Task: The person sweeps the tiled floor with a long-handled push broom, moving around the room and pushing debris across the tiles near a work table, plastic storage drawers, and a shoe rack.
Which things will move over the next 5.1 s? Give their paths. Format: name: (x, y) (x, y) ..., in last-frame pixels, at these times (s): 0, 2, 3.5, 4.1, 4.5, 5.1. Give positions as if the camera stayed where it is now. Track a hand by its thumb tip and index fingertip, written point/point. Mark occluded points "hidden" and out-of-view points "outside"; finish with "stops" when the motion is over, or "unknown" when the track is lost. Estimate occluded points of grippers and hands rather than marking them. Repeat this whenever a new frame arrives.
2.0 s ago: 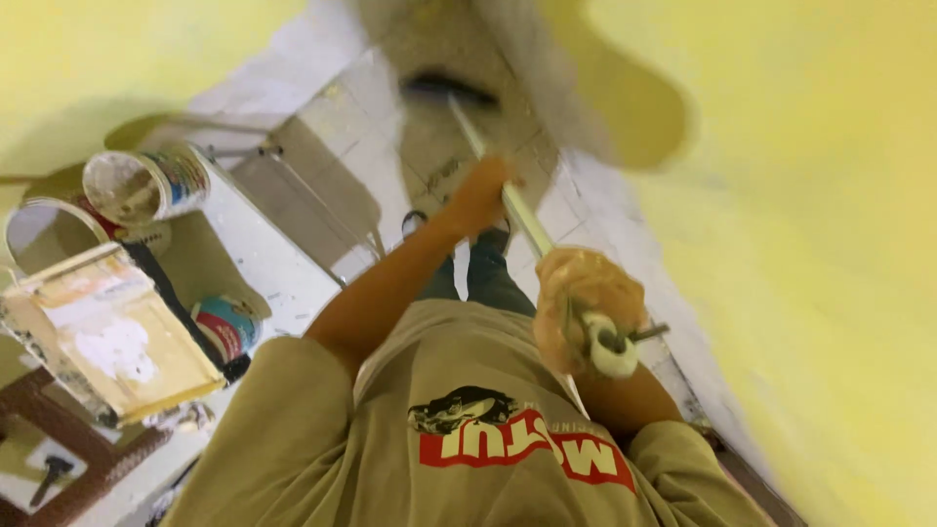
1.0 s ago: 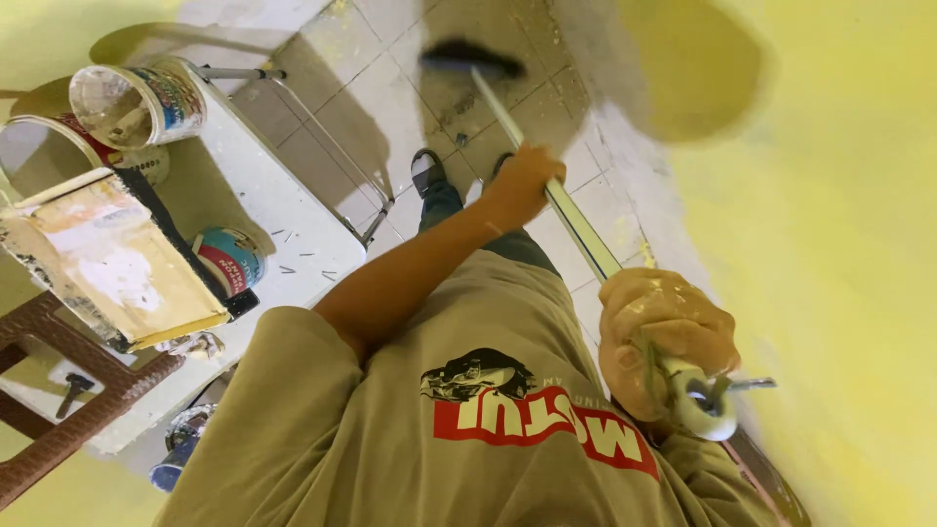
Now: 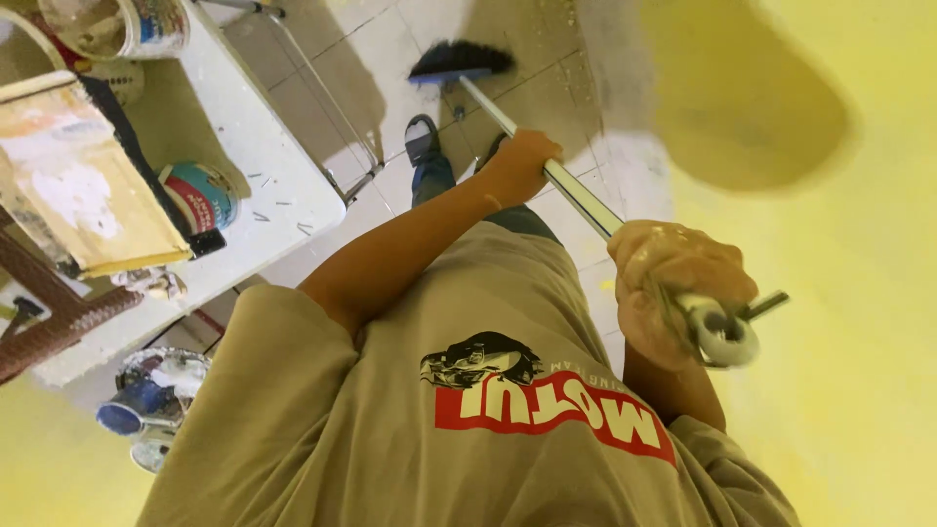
long-handled broom with black bristles: (564, 181) (511, 210) (554, 342) (510, 391) (482, 275) (518, 422)
left hand: (550, 165)/(558, 163) (507, 162)/(513, 149) (550, 294)/(551, 287) (523, 332)/(527, 326) (507, 247)/(508, 242) (526, 365)/(529, 365)
right hand: (634, 289)/(649, 292) (502, 341)/(520, 334) (567, 475)/(581, 463) outside (457, 401)/(473, 397) outside

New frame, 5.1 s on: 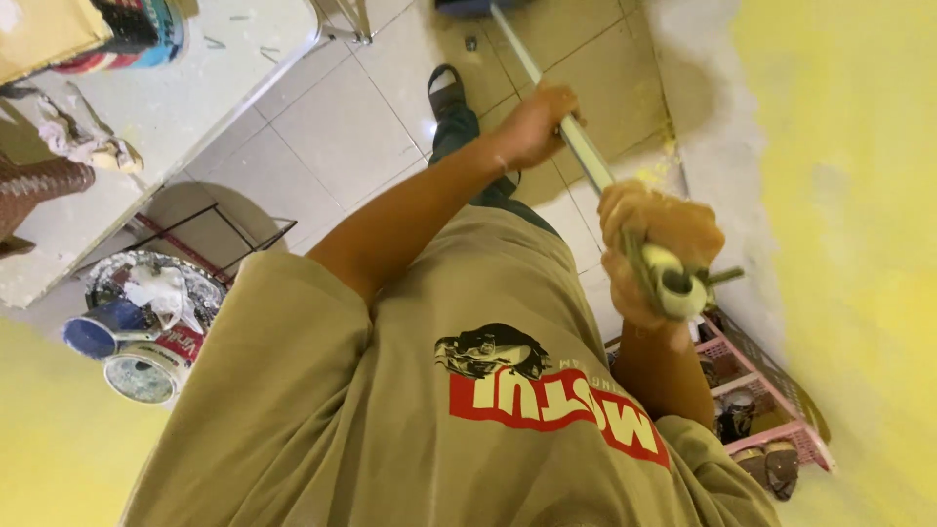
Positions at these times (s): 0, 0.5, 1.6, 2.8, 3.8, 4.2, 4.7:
long-handled broom with black bristles: (575, 139) (591, 261) (580, 279) (580, 179) (610, 216) (574, 100) (573, 201)
left hand: (572, 132)/(577, 122) (577, 231)/(588, 216) (567, 244)/(568, 238) (567, 154)/(573, 143) (586, 163)/(605, 154) (556, 75)/(566, 75) (554, 174)/(567, 182)
right hand: (604, 249)/(627, 255) (634, 426)/(658, 413) (620, 409)/(637, 411) (595, 291)/(605, 285) (635, 383)/(638, 366) (575, 187)/(580, 169) (570, 321)/(581, 328)

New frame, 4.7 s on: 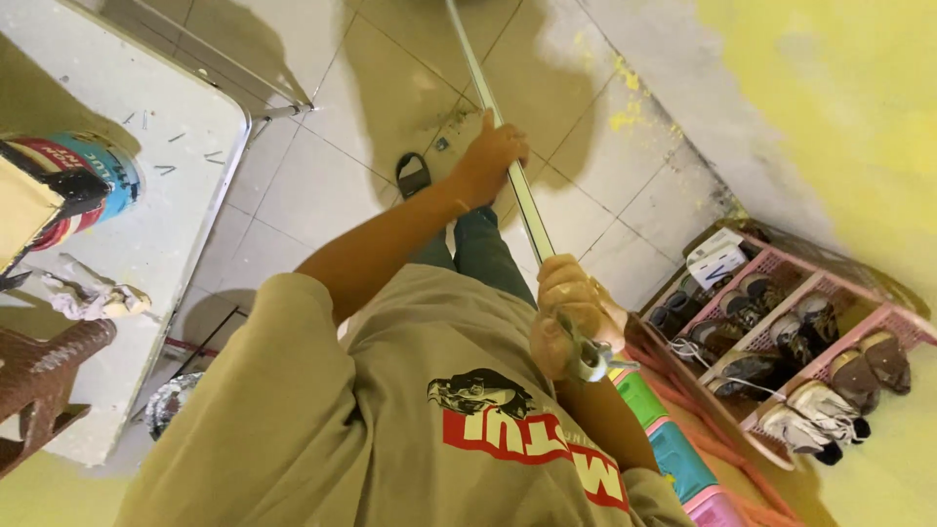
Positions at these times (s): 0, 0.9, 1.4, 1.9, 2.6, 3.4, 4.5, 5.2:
long-handled broom with black bristles: (520, 183) (530, 189) (538, 86) (592, 184) (543, 107) (474, 81) (523, 106) (496, 38)
left hand: (505, 163)/(520, 166) (518, 171)/(524, 177) (527, 73)/(525, 78) (555, 167)/(560, 173) (522, 91)/(521, 96) (487, 64)/(492, 68) (515, 92)/(511, 95) (486, 36)/(494, 42)
right hand: (542, 306)/(558, 308) (581, 321)/(568, 316) (549, 163)/(546, 171) (699, 304)/(697, 313) (560, 174)/(564, 183) (505, 129)/(478, 135) (573, 157)/(547, 171) (535, 76)/(504, 92)

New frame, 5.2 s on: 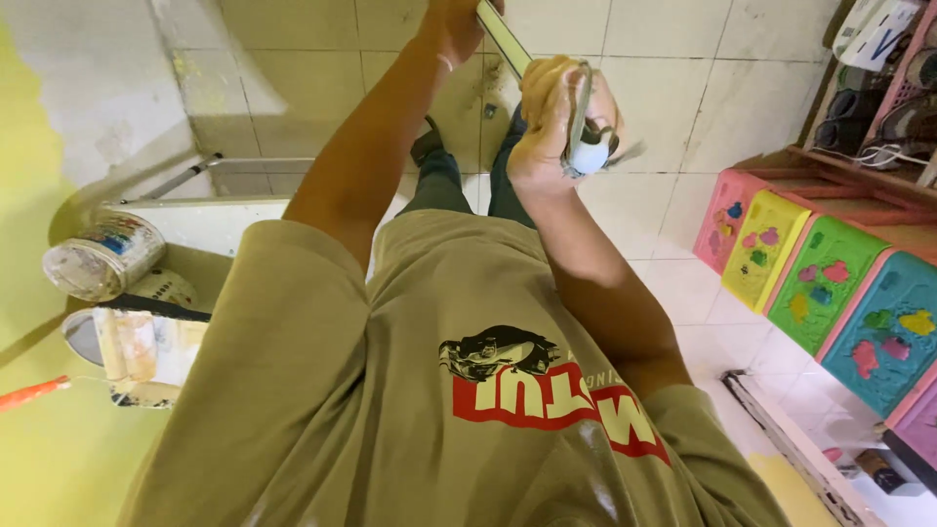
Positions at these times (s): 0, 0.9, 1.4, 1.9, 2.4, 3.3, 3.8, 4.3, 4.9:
long-handled broom with black bristles: (502, 38) (551, 64) (590, 147) (594, 76) (625, 167) (600, 127) (651, 190) (565, 199) (475, 218)
right hand: (567, 89)/(545, 113) (607, 122)/(584, 143) (743, 260)/(695, 281) (721, 133)/(699, 154) (786, 247)/(767, 289) (720, 165)/(711, 189) (866, 247)/(828, 271) (697, 354)/(691, 345) (543, 392)/(566, 398)

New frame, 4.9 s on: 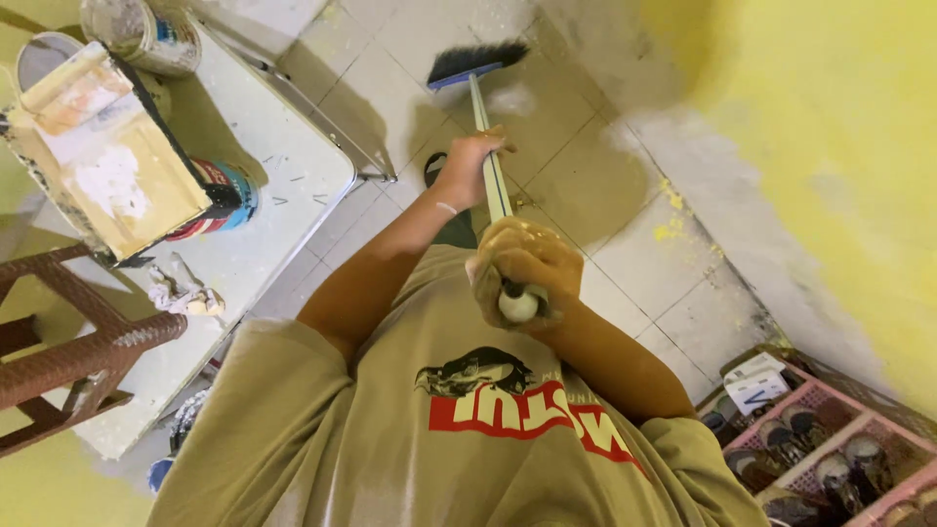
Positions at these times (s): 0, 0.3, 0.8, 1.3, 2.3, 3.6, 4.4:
long-handled broom with black bristles: (493, 179) (466, 144) (443, 11) outside outside (571, 85) (619, 224)
left hand: (507, 172)/(512, 151) (481, 145)/(488, 138) (458, 27)/(461, 17) (482, 23)/(480, 16) unknown
right hand: (477, 263)/(490, 276) (440, 201)/(463, 217) (418, 10)/(425, 44) outside outside (609, 63)/(605, 87) (720, 294)/(709, 296)

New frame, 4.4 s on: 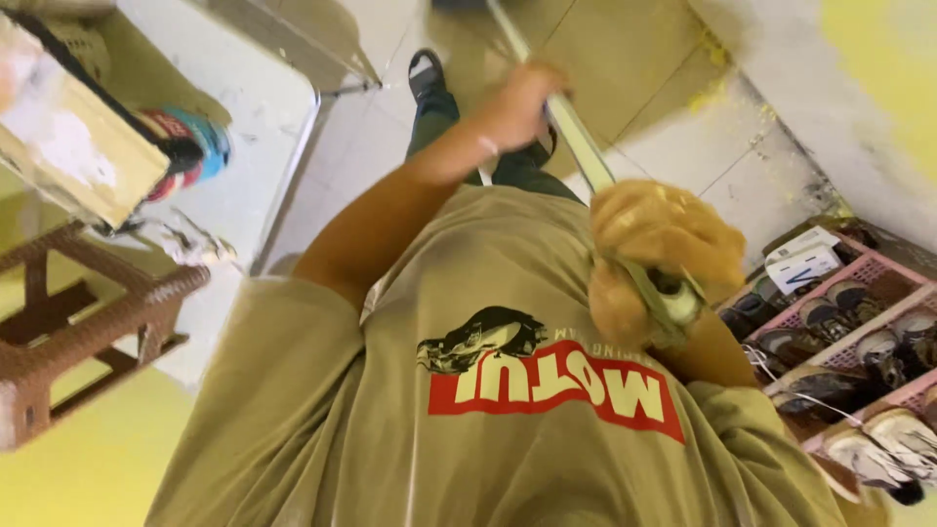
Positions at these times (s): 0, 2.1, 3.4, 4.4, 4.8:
long-handled broom with black bristles: (574, 135) (515, 338) (583, 366) (566, 362) (578, 324)
right hand: (644, 249)/(640, 246) (552, 397)/(547, 394) (597, 418)/(610, 426) (560, 513)/(570, 517) (592, 440)/(597, 441)

